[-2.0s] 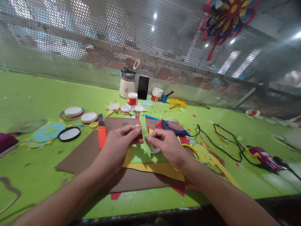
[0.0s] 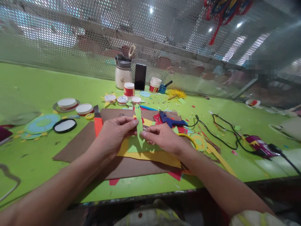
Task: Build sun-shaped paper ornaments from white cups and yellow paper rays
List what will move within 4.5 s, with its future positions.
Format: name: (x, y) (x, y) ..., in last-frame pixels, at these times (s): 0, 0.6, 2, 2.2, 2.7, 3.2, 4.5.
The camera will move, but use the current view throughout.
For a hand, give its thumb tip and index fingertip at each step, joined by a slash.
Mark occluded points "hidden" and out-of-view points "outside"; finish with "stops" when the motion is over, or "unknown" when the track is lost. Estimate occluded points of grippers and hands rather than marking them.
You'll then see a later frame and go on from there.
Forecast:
pointed light green paper cutout: (140, 127) (139, 127) (142, 130) (139, 129) (139, 129) (147, 128) (125, 131)
left hand: (142, 123)/(140, 123) (142, 124)/(139, 123) (145, 127)/(141, 129) (143, 125)/(139, 127) (145, 129)/(140, 128) (120, 107)/(121, 109) (112, 130)/(116, 127)
right hand: (139, 135)/(145, 142) (139, 138)/(142, 141) (142, 125)/(144, 131) (143, 123)/(144, 130) (141, 125)/(144, 129) (146, 121)/(151, 126) (124, 124)/(125, 124)

